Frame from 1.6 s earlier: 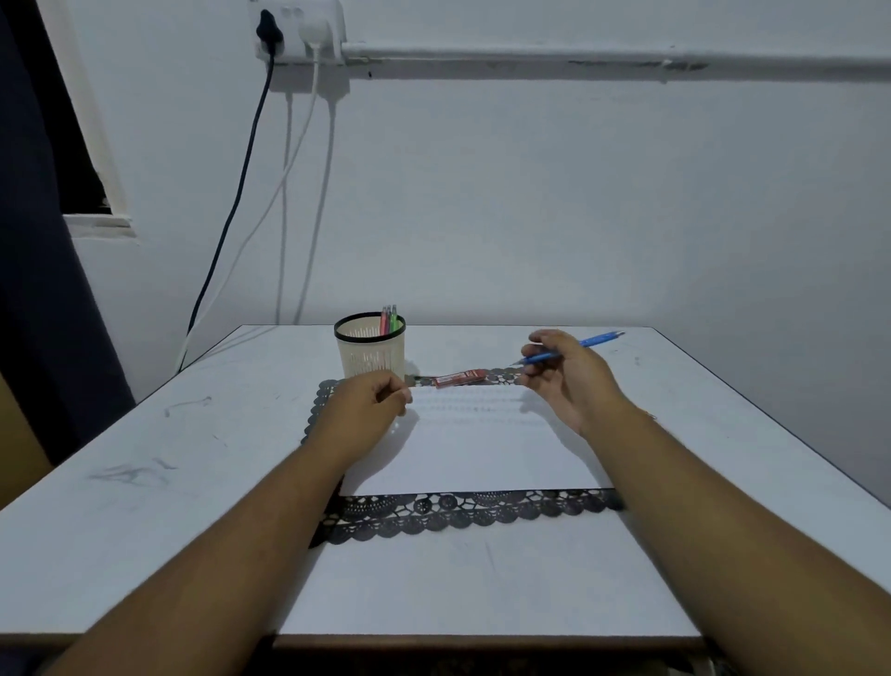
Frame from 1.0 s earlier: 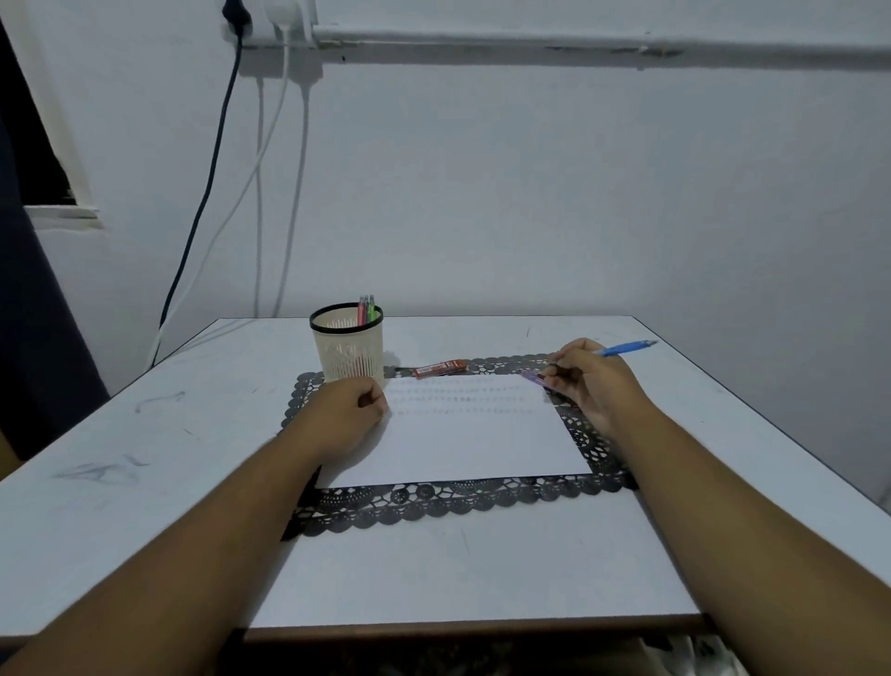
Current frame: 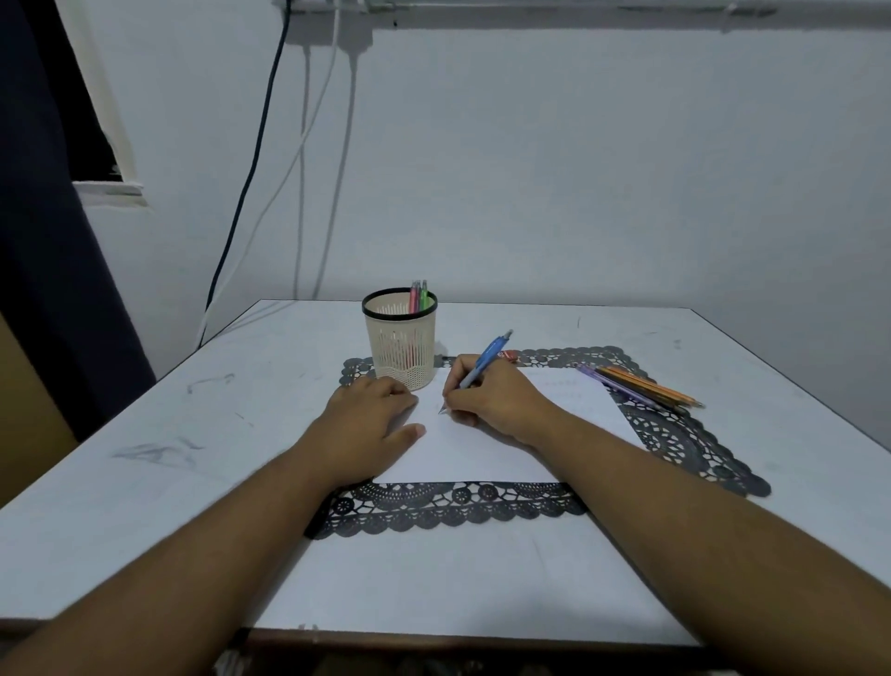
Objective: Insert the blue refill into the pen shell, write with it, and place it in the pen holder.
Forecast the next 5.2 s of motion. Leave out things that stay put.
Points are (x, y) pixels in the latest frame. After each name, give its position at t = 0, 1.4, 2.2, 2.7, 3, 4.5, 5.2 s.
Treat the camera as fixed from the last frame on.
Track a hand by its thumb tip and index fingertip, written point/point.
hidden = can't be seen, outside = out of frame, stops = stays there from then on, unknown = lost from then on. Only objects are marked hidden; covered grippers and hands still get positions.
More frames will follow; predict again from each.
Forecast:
blue mechanical pen: (477, 369) (486, 369) (481, 370) (494, 366) stops
right hand: (453, 405)/(452, 400) (456, 399)/(463, 397) (456, 402)/(461, 401) (463, 394)/(472, 394) (463, 403)/(472, 401) (468, 397)/(480, 396) (468, 402)/(482, 400)

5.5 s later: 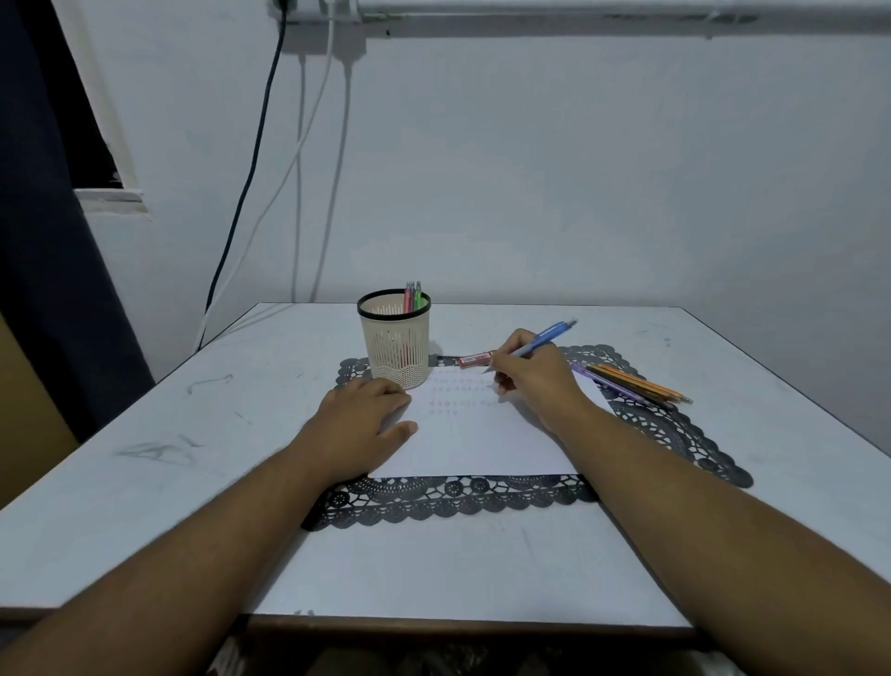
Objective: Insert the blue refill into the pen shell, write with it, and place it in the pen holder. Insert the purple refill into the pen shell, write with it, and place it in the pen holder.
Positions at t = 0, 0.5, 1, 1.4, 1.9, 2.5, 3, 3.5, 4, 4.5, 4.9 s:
blue mechanical pen: (530, 346) (525, 341) (490, 290) (424, 233) (410, 290) (397, 295) (397, 303) stops
left hand: (414, 417)/(411, 391) (401, 290)/(354, 254) (423, 357)/(342, 305) (418, 359)/(365, 308) (420, 356)/(371, 310) (422, 354)/(377, 313) (423, 354)/(373, 312) (422, 354)/(373, 312) (453, 348)/(441, 360) (467, 400)/(447, 415) (467, 402)/(446, 416)
right hand: (494, 367)/(501, 364) (497, 360)/(504, 353) (488, 289)/(488, 275) (427, 240)/(434, 170) (405, 287)/(405, 254) (401, 288)/(392, 256) (405, 285)/(397, 273) (415, 277)/(400, 254) (490, 381)/(508, 395) (522, 368)/(524, 377) (616, 379)/(618, 372)

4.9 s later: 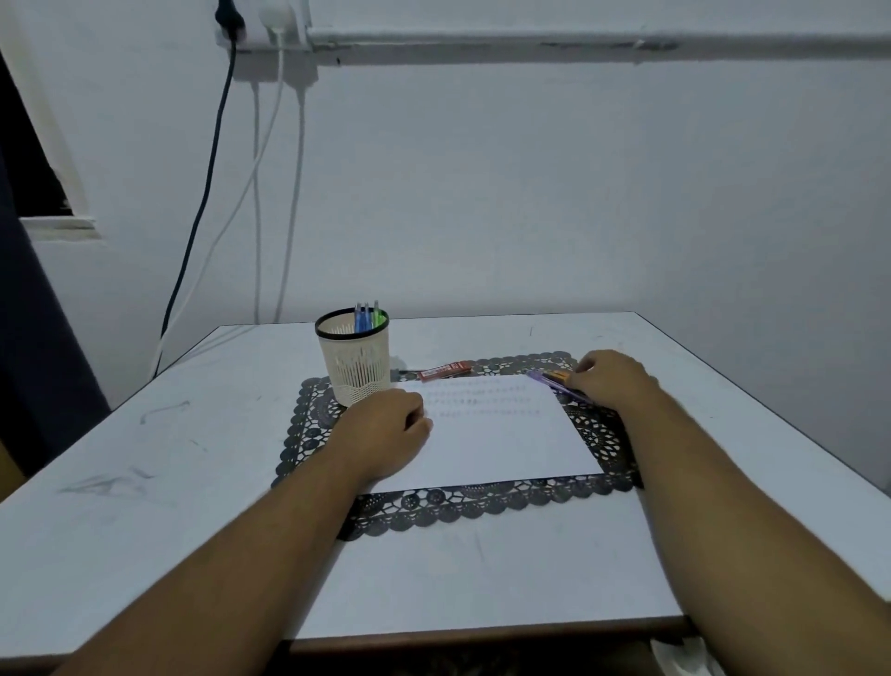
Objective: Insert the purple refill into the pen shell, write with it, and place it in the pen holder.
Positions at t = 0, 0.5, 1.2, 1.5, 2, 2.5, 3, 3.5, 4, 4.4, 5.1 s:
purple mechanical pen: (562, 389) (542, 395) (432, 416) (434, 417) (427, 408) (411, 407) (417, 406) (437, 424) (430, 422) stops
left hand: (426, 414)/(405, 430) (428, 415)/(408, 431) (440, 421)/(443, 412) (422, 411)/(436, 404) (425, 407)/(428, 412) (417, 403)/(417, 412) (422, 404)/(422, 410) (424, 419)/(445, 408) (427, 422)/(434, 414) (417, 417)/(427, 417) (418, 416)/(426, 410)
right hand: (571, 384)/(573, 377) (537, 385)/(549, 380) (438, 421)/(445, 423) (470, 415)/(464, 411) (456, 402)/(454, 406) (477, 405)/(476, 407) (456, 396)/(456, 403) (467, 401)/(460, 399) (463, 401)/(453, 407) (485, 372)/(473, 372) (458, 370)/(451, 371)

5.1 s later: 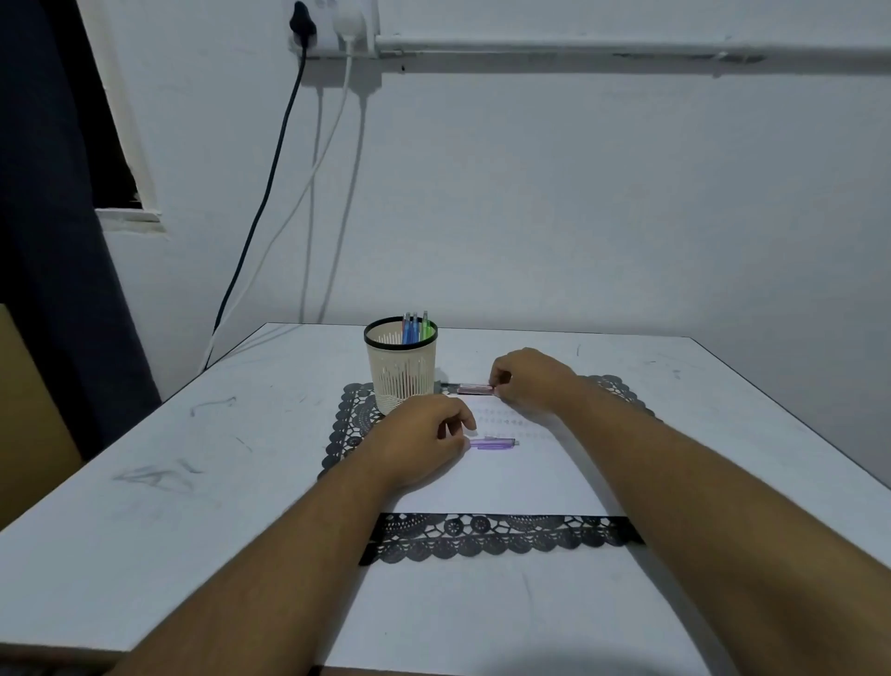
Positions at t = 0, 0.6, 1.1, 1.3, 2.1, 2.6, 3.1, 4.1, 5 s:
clear refill case with blue cap: (458, 387) (458, 387) (463, 386) (473, 366) (488, 375) (478, 383) (468, 383) (462, 373) (467, 393)
left hand: (463, 434)/(472, 429) (465, 436)/(475, 431) (469, 439)/(477, 432) (467, 438)/(475, 431) (470, 384)/(474, 412) (464, 383)/(478, 386) (472, 385)/(473, 385) (459, 377)/(460, 364) (468, 403)/(462, 388)
right hand: (503, 387)/(496, 388) (506, 375)/(498, 381) (485, 383)/(486, 381) (493, 368)/(494, 370) (488, 387)/(474, 378) (494, 375)/(471, 373) (487, 379)/(481, 382) (478, 393)/(470, 392) (494, 375)/(493, 380)

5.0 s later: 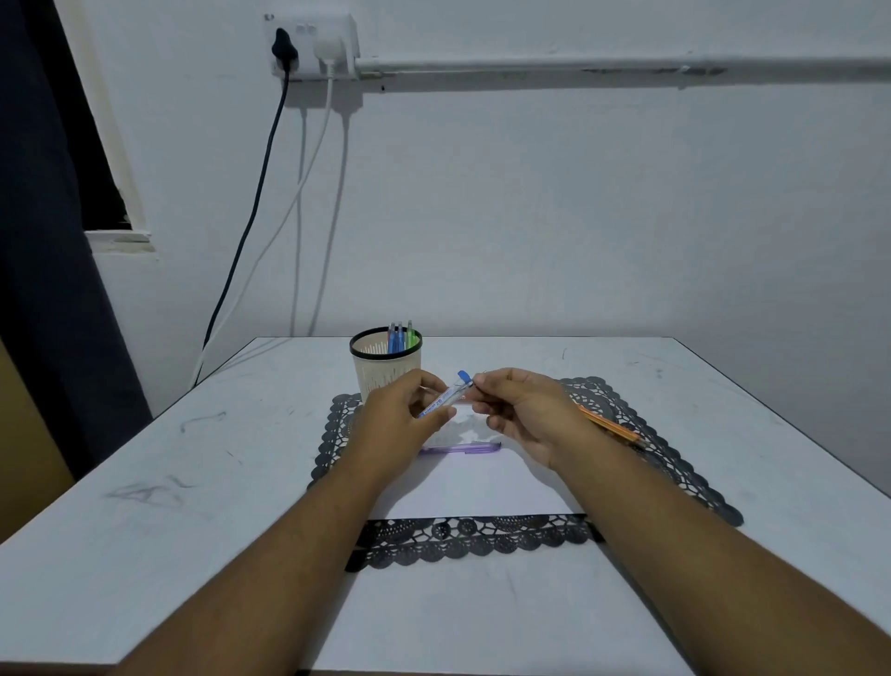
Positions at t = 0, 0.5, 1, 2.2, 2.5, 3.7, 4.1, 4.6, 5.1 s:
purple mechanical pen: (458, 449) (458, 449) (458, 449) (458, 449) (458, 449) (458, 449) (458, 449) (474, 448) (460, 420)
clear refill case with blue cap: (445, 397) (448, 396) (451, 394) (455, 399) (456, 399) (485, 377) (497, 387) (464, 393) (464, 393)
thin refill lead: hidden hidden hidden hidden (484, 397) (513, 397) (518, 387) (515, 400) (513, 414)
left hand: (452, 408)/(446, 394) (453, 409)/(447, 395) (455, 408)/(449, 395) (456, 415)/(452, 399) (459, 417)/(453, 398) (462, 378)/(476, 365) (478, 387)/(479, 379) (470, 445)/(467, 438) (444, 422)/(450, 427)
right hand: (476, 380)/(475, 384) (477, 372)/(471, 377) (474, 369)/(479, 384) (482, 365)/(484, 370) (479, 367)/(481, 367) (531, 367)/(531, 363) (531, 370)/(528, 364) (523, 381)/(522, 376) (514, 377)/(510, 377)

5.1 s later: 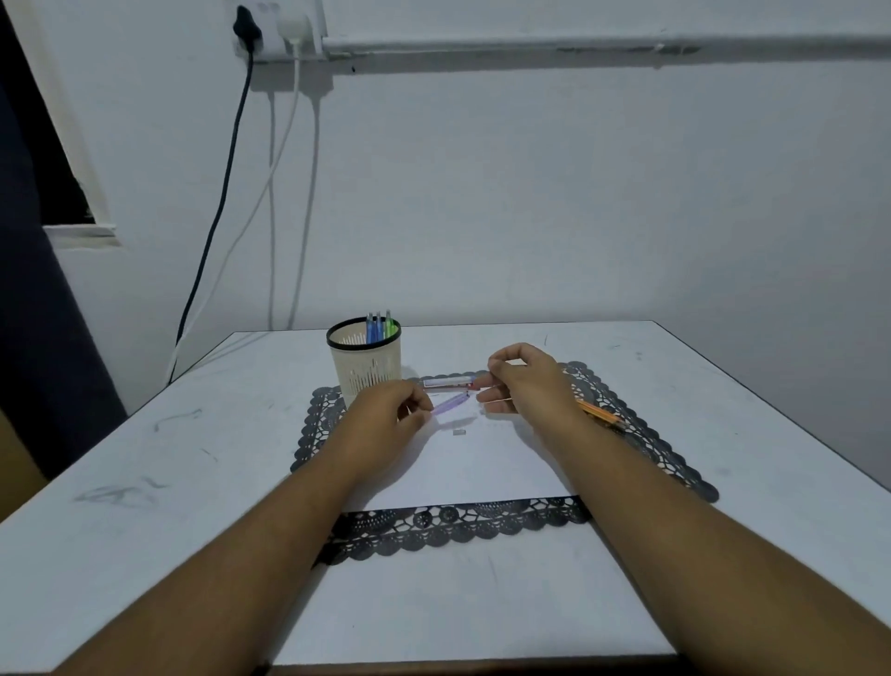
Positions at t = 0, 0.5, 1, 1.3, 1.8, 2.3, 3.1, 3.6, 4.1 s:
purple mechanical pen: (440, 408) (438, 400) (435, 397) stops
thin refill lead: (493, 400) (481, 376) (474, 374) (473, 374) (468, 370) (468, 368) (467, 368) hidden hidden
left hand: (423, 411)/(430, 416) (424, 405)/(429, 407) (421, 402)/(425, 403) (422, 402)/(426, 402) stops

